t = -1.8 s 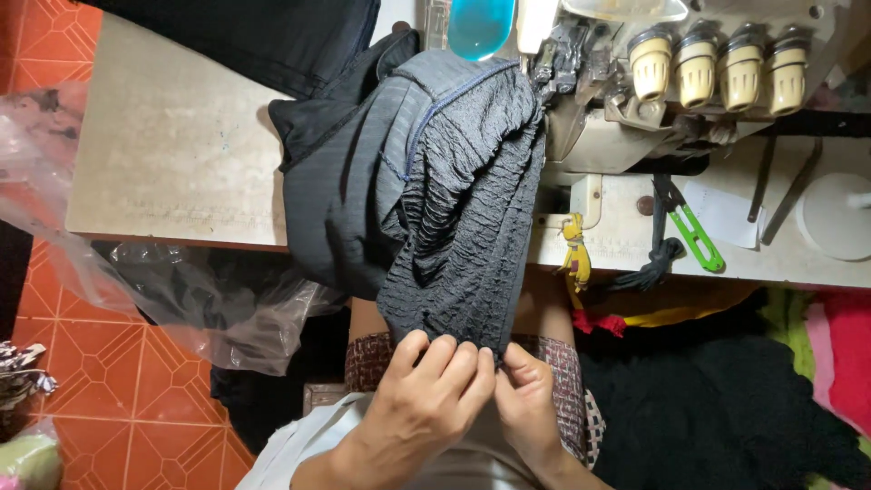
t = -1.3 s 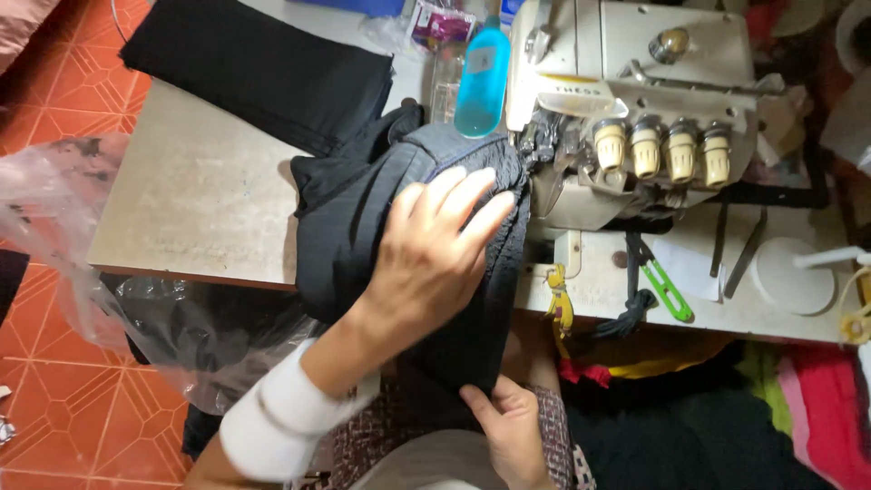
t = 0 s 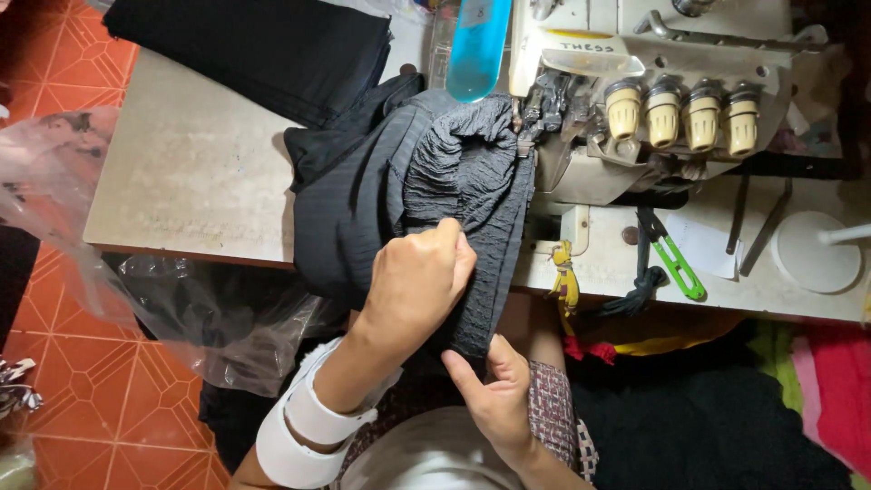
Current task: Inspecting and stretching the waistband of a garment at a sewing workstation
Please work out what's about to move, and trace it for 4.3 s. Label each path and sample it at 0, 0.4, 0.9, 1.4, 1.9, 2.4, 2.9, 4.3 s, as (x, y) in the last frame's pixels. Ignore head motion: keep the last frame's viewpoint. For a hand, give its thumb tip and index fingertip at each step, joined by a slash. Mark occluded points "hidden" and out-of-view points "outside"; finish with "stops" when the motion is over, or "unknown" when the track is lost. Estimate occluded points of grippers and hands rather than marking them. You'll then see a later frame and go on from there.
dark gray garment with gathered elastic waistband: (422, 211) (427, 210) (422, 212) (420, 213) (402, 218) (441, 226) (466, 187) (425, 212)
left hand: (460, 240)/(447, 254) (476, 272)/(451, 250) (445, 338)/(431, 323) (442, 329)/(435, 311) (508, 200)/(496, 141) (452, 131)/(449, 90) (438, 175)/(458, 140) (329, 305)/(346, 266)
right hand: (450, 354)/(451, 334) (437, 364)/(440, 336) (441, 368)/(446, 342) (463, 345)/(451, 325) (494, 271)/(474, 256) (502, 231)/(482, 233) (472, 283)/(459, 249) (490, 336)/(481, 336)

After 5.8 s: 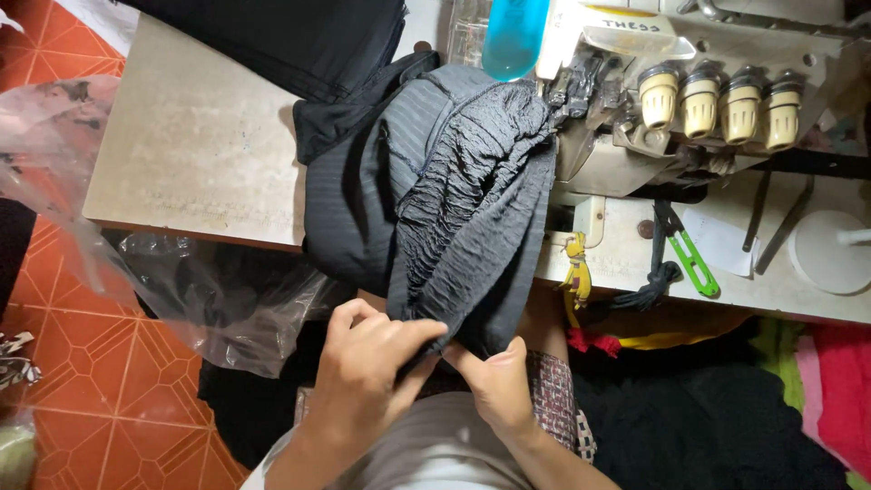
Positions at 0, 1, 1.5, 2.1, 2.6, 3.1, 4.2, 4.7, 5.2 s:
dark gray garment with gathered elastic waistband: (433, 204) (436, 207) (438, 204) (431, 193) (431, 210) (428, 209) (442, 178) (431, 151) (407, 128)
left hand: (443, 351)/(441, 326) (482, 374)/(494, 368) (458, 377)/(478, 361) (345, 313)/(367, 296) (345, 338)/(393, 312) (360, 320)/(370, 296) (525, 301)/(514, 309) (538, 237)/(533, 239) (515, 242)/(541, 166)
right hand: (444, 338)/(446, 325) (463, 371)/(453, 362) (477, 417)/(464, 425) (481, 300)/(489, 308) (463, 377)/(489, 402) (471, 354)/(480, 330) (513, 315)/(527, 257) (524, 255)/(514, 244) (518, 246)/(526, 239)

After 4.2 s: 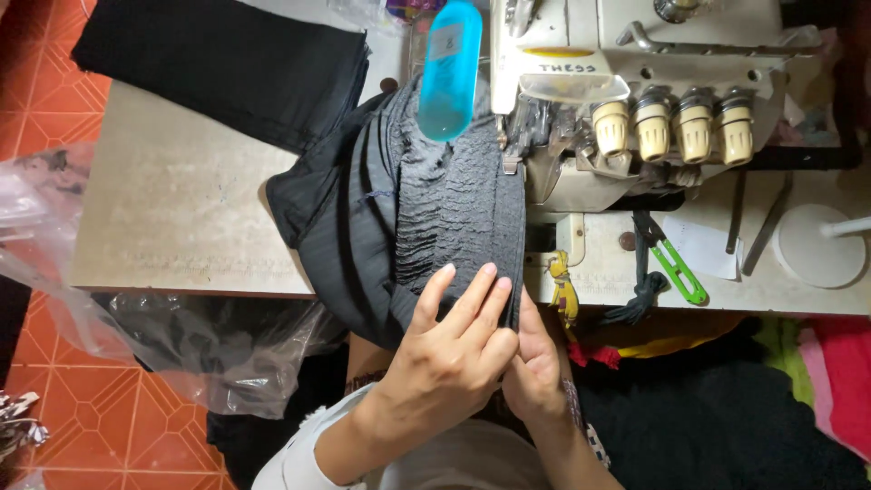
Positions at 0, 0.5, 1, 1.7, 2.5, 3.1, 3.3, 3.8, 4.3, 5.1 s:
dark gray garment with gathered elastic waistband: (415, 218) (402, 192) (378, 170) (415, 216) (417, 188) (417, 186) (412, 199) (403, 197) (413, 195) (412, 197)
left hand: (505, 340)/(497, 346) (513, 272)/(510, 273) (492, 277)/(508, 203) (292, 138)/(272, 120) (491, 249)/(482, 256) (508, 238)/(490, 252) (503, 258)/(507, 274) (476, 276)/(466, 297) (412, 200)/(402, 178) (410, 252)/(408, 243)
right hand: (501, 347)/(512, 284) (507, 284)/(496, 273) (503, 273)/(510, 265) (485, 279)/(506, 258) (500, 261)/(499, 244) (544, 266)/(549, 230) (483, 285)/(485, 282) (508, 238)/(496, 240) (487, 261)/(508, 229) (483, 265)/(483, 262)

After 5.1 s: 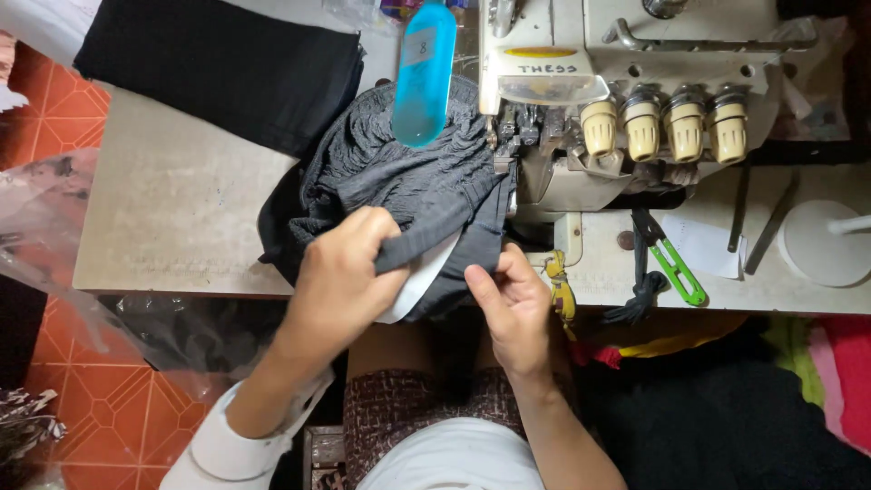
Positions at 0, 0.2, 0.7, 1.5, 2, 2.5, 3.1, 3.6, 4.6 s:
dark gray garment with gathered elastic waistband: (401, 201) (401, 186) (406, 197) (396, 187) (393, 189) (389, 191) (384, 186) (382, 189) (378, 175)
left hand: (399, 257)/(396, 248) (418, 257)/(421, 226) (372, 203)/(374, 184) (426, 269)/(400, 267) (467, 296)/(479, 249) (465, 288)/(464, 287) (444, 240)/(445, 239) (492, 253)/(489, 272) (500, 200)/(499, 212)
right hand: (474, 269)/(474, 265) (468, 266)/(484, 220) (469, 277)/(478, 244) (469, 280)/(466, 269) (475, 281)/(470, 279) (476, 284)/(471, 276) (489, 273)/(485, 243) (506, 277)/(512, 257) (512, 233)/(504, 251)

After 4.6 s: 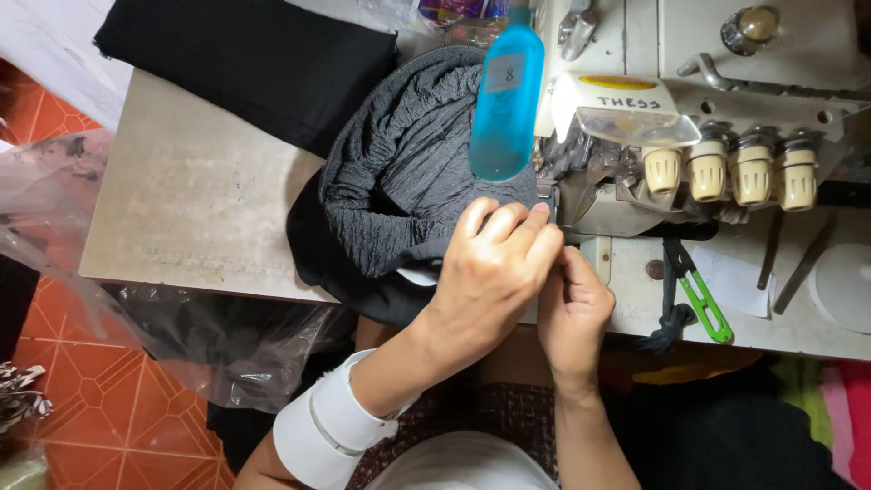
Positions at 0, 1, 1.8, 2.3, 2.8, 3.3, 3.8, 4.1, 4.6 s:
dark gray garment with gathered elastic waistband: (415, 191) (460, 243) (393, 284) (388, 218) (398, 265) (407, 269) (423, 269) stops
left hand: (546, 230)/(543, 242) (374, 328)/(369, 261) (322, 370)/(280, 386) (339, 402)/(288, 449) (381, 415)/(378, 414) (417, 443)/(426, 422) (435, 448)/(429, 437) (434, 421)/(425, 419) (429, 353)/(409, 337)
right hand: (546, 259)/(538, 277) (473, 389)/(466, 377) (473, 361)/(494, 311) (373, 341)/(375, 345) (443, 337)/(438, 331) (445, 366)/(438, 350) (447, 399)/(436, 389) (460, 381)/(441, 383) (478, 366)/(463, 349)

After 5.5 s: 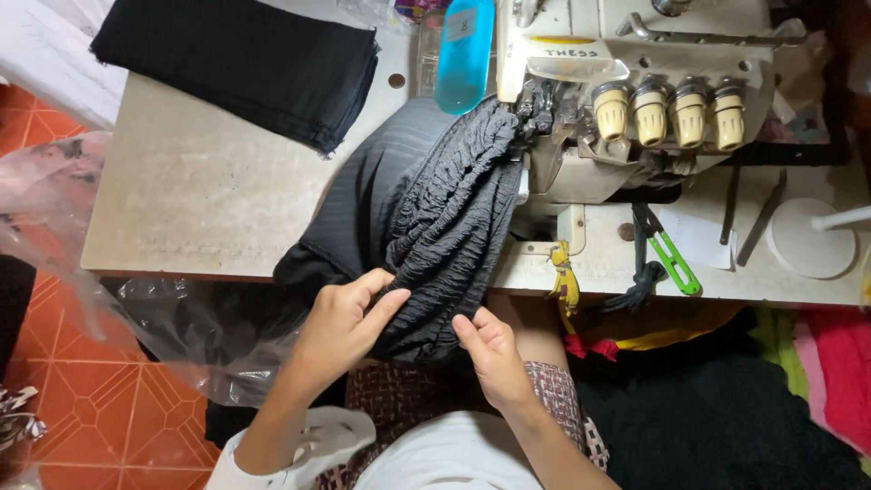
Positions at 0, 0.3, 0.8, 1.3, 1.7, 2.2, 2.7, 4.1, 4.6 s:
dark gray garment with gathered elastic waistband: (419, 225) (424, 233) (424, 229) (421, 229) (420, 226) (420, 222) (423, 208) (424, 183) (426, 193)
left hand: (405, 295)/(397, 302) (409, 321)/(423, 287) (416, 326)/(428, 300) (431, 332)/(432, 330) (443, 337)/(407, 290) (449, 351)/(452, 346) (499, 314)/(488, 321) (443, 272)/(449, 272) (469, 351)/(465, 342)
right hand: (457, 319)/(443, 314) (453, 333)/(443, 309) (454, 328)/(445, 316) (454, 329)/(442, 312) (456, 332)/(447, 320) (469, 336)/(460, 324) (485, 342)/(484, 338) (503, 239)/(499, 235) (499, 228)/(492, 219)

